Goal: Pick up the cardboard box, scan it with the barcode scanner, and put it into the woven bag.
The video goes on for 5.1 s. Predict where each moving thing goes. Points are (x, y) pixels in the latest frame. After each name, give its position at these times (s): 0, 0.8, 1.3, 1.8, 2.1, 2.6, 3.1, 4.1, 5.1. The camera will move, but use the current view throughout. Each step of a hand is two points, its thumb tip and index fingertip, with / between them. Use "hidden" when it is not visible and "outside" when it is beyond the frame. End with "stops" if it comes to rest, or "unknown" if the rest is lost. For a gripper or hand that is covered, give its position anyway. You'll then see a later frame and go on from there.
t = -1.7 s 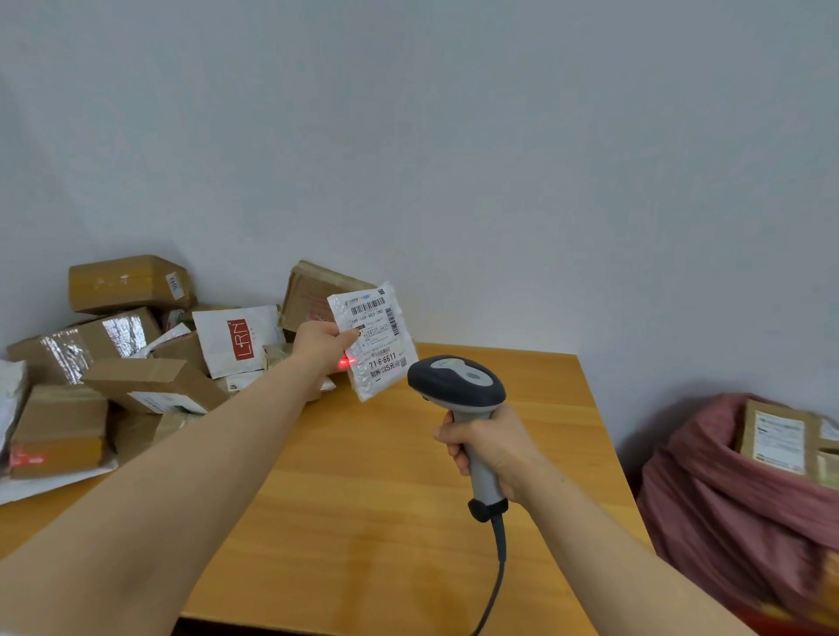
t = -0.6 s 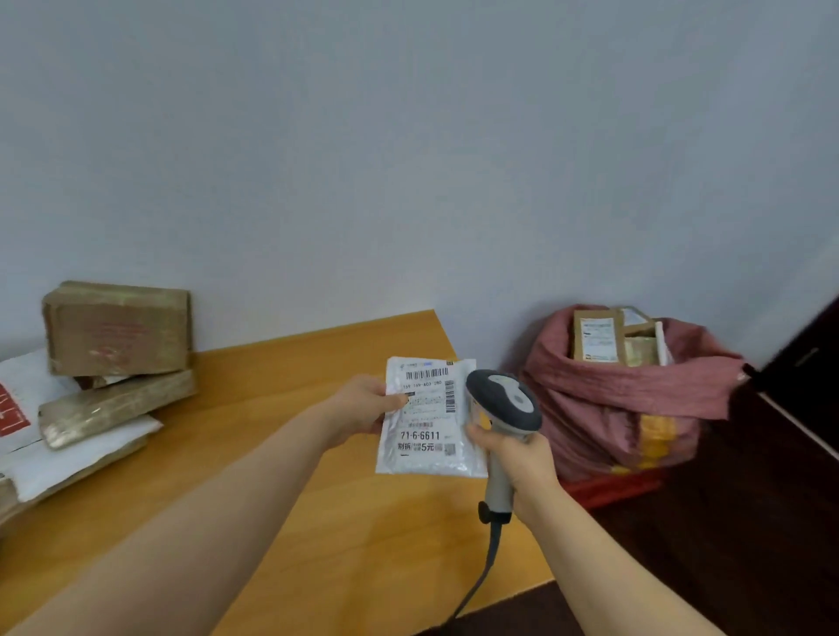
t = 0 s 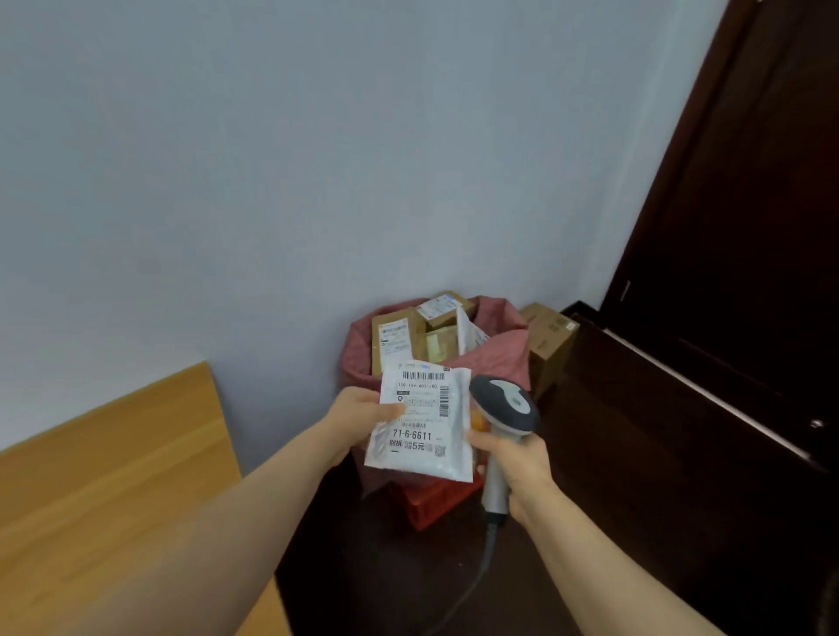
gray and black barcode scanner: (501, 433) (524, 344) (495, 358) (269, 560) outside outside outside outside outside
white express bag with barcode label: (422, 420) (475, 326) (460, 329) stops
left hand: (401, 417)/(401, 416) (471, 316)/(468, 318) (443, 335)/(445, 328) (171, 550)/(170, 512) outside outside outside outside outside
right hand: (461, 437)/(476, 428) (502, 350)/(506, 346) (471, 366)/(473, 364) (226, 596)/(229, 590) outside outside outside outside outside

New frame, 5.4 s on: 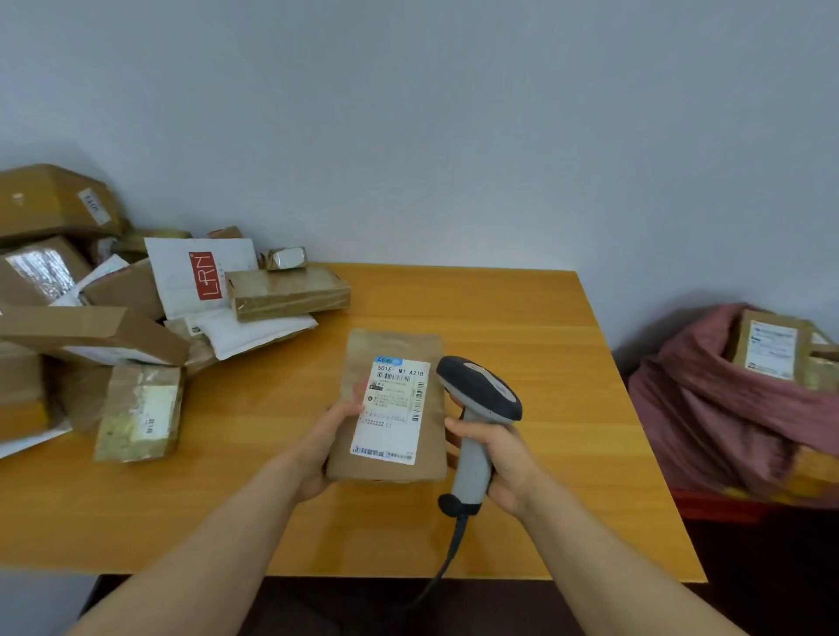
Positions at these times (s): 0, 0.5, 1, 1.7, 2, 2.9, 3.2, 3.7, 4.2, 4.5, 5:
gray and black barcode scanner: (477, 421) (475, 383) (494, 373) (501, 381) (507, 384) (732, 437) outside outside outside outside outside
large cardboard box with blue and white label: (391, 407) (364, 325) (367, 315) (381, 319) (393, 322) (584, 363) (766, 398) outside outside outside outside
left hand: (372, 414)/(373, 416) (365, 353)/(306, 304) (371, 340)/(307, 295) (382, 343)/(323, 295) (393, 346)/(341, 298) (601, 368)/(565, 356) outside/(759, 385) outside outside outside outside
right hand: (440, 429)/(444, 414) (430, 394)/(441, 400) (442, 391)/(462, 394) (448, 396)/(471, 400) (456, 396)/(475, 401) (684, 423)/(686, 416) outside outside outside outside outside

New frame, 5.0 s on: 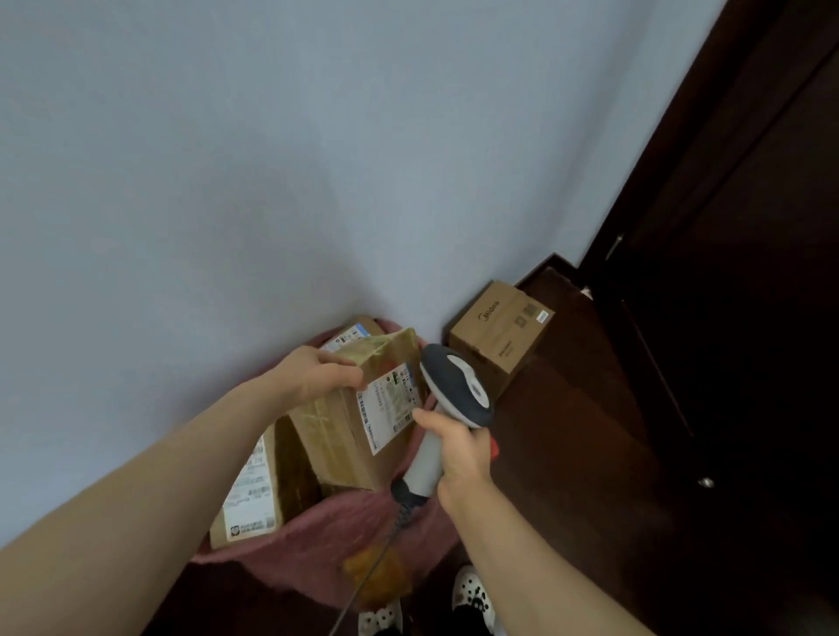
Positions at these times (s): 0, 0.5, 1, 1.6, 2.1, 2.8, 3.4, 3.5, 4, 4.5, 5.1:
gray and black barcode scanner: (446, 416) (407, 422) (347, 433) (353, 445) (400, 433) (393, 454) (401, 472) (402, 468) (419, 456) (417, 451) (404, 441)
large cardboard box with blue and white label: (363, 410) (370, 447) stops
pink woven bag: (334, 479) (334, 479) (337, 463) (338, 457) (323, 460) (334, 465) (340, 479) (337, 476) (359, 480) (354, 475) (333, 473)
left hand: (364, 383)/(362, 370) (311, 355)/(308, 365) (186, 417)/(197, 421) (199, 381)/(205, 386) (136, 413)/(145, 407) (175, 527)/(180, 518) (140, 469)/(107, 463) (160, 439)/(119, 408) (295, 344)/(296, 349) (313, 333)/(313, 338) (255, 372)/(238, 326)
right hand: (409, 415)/(438, 397) (364, 430)/(393, 395) (323, 440)/(337, 415) (326, 450)/(340, 436) (361, 433)/(411, 407) (350, 456)/(393, 437) (363, 476)/(385, 463) (362, 467)/(388, 454) (392, 455)/(411, 446) (390, 449)/(408, 439) (372, 435)/(399, 428)

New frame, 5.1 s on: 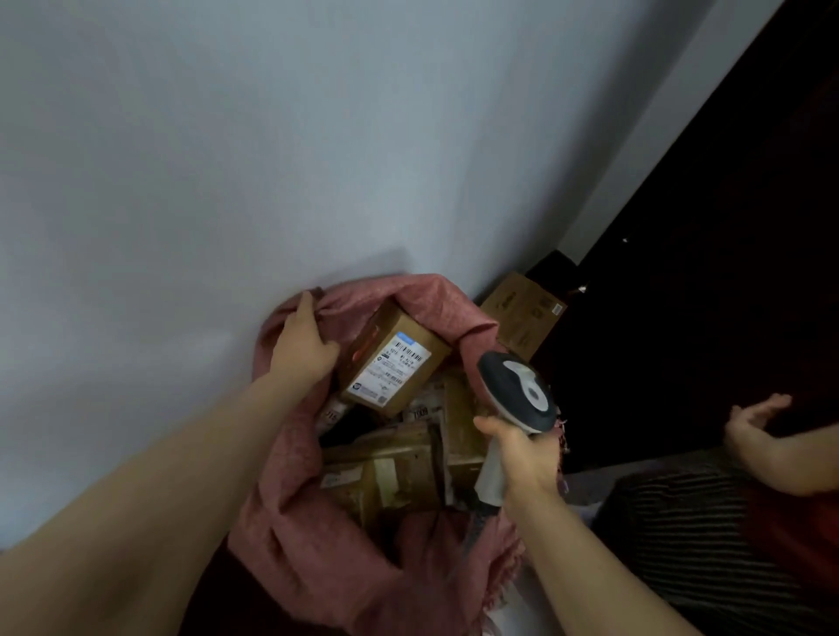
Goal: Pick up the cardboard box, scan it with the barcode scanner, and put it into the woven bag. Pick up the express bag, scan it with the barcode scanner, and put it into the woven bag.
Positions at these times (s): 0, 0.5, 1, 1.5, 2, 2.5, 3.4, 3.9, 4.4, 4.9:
gray and black barcode scanner: (511, 418) (525, 444) (540, 385) (526, 456) (456, 583) outside hidden hidden hidden hidden
pink woven bag: (387, 452) (391, 435) (390, 401) (389, 415) (383, 397) stops
left hand: (329, 344)/(307, 294) (413, 590)/(415, 521) (300, 473)/(304, 452) (315, 548)/(339, 504) outside/(249, 572) outside unknown
right hand: (472, 412)/(508, 406) (489, 445)/(527, 430) (496, 399)/(522, 370) (489, 470)/(510, 432) (410, 597)/(411, 608) outside unknown

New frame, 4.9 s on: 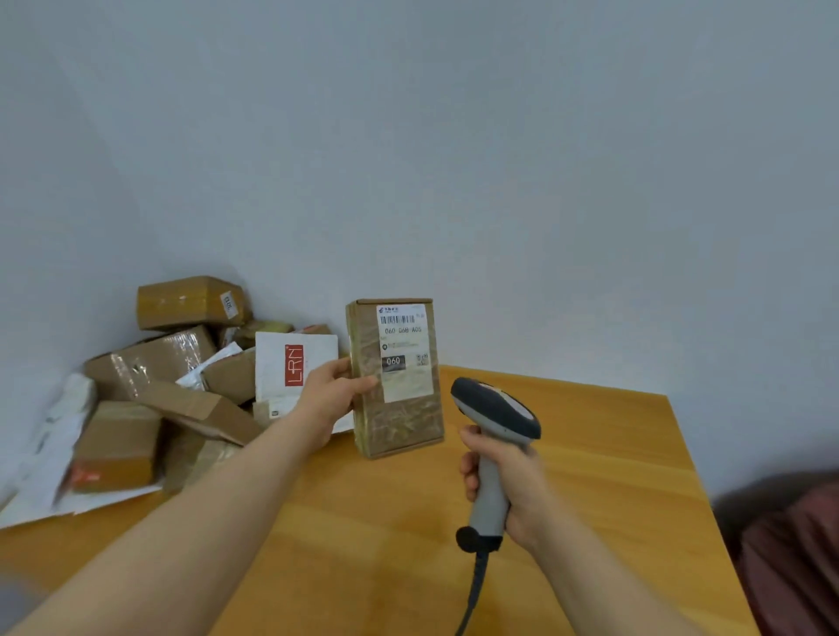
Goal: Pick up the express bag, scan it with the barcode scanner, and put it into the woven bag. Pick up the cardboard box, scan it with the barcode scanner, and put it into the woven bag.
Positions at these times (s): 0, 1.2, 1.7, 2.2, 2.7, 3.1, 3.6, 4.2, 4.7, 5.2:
gray and black barcode scanner: (494, 446) (494, 456) (558, 469) outside outside outside outside outside outside (348, 501)
flat taped cardboard box: (396, 378) (390, 412) (449, 423) (795, 536) outside outside outside outside hidden hidden
small taped cardboard box: (210, 464) (210, 464) (210, 464) (210, 464) (210, 464) (210, 464) (210, 464) (210, 464) (210, 464) (225, 473)
left hand: (374, 381)/(370, 366) (371, 411)/(369, 385) (423, 415)/(430, 408) (724, 505)/(721, 501) outside outside outside outside (488, 590)/(476, 539) (227, 514)/(157, 487)
right hand: (454, 439)/(458, 443) (447, 464)/(461, 473) (513, 464)/(524, 462) (834, 635)/outside outside outside outside outside outside (317, 491)/(320, 498)

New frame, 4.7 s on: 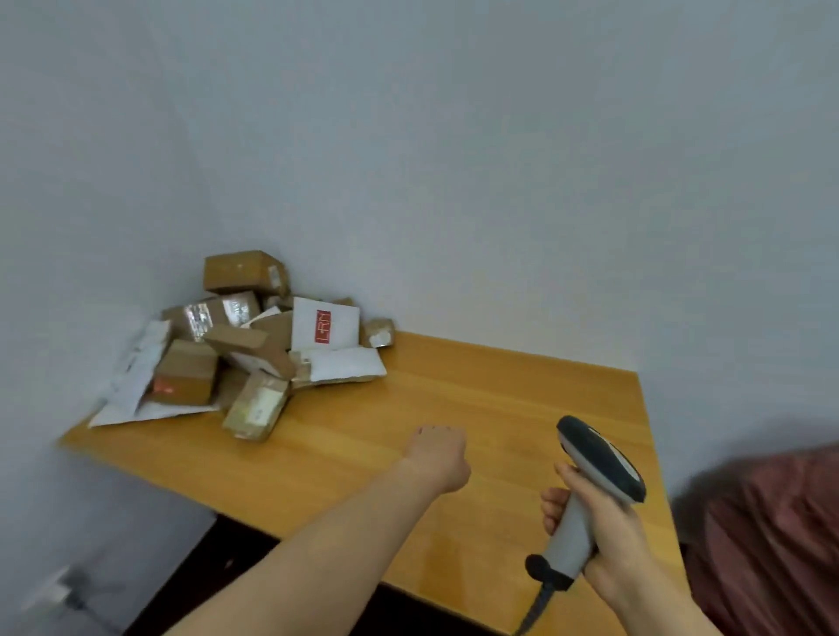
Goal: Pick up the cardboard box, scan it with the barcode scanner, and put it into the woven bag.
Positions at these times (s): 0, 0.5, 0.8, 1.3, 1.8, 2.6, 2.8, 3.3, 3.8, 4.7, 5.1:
gray and black barcode scanner: (587, 496) (365, 400) (357, 406) (396, 390) (403, 377) (414, 372) (416, 369) (419, 372) (449, 388) outside outside
small taped cardboard box: (257, 405) (268, 398) (274, 409) (353, 385) (371, 386) (368, 330) (368, 330) (376, 332) (406, 344) outside outside
left hand: (460, 456)/(456, 431) (272, 419)/(222, 395) (280, 430)/(231, 399) (327, 376)/(348, 389) (342, 372)/(363, 353) (356, 344)/(352, 339) (356, 344)/(354, 338) (365, 345)/(364, 341) (395, 349)/(393, 353) outside outside
right hand: (551, 468)/(550, 473) (343, 393)/(345, 399) (338, 400)/(339, 406) (370, 382)/(376, 389) (365, 385)/(381, 378) (390, 385)/(397, 380) (392, 383)/(402, 380) (397, 386)/(406, 381) (423, 388)/(429, 389) outside outside

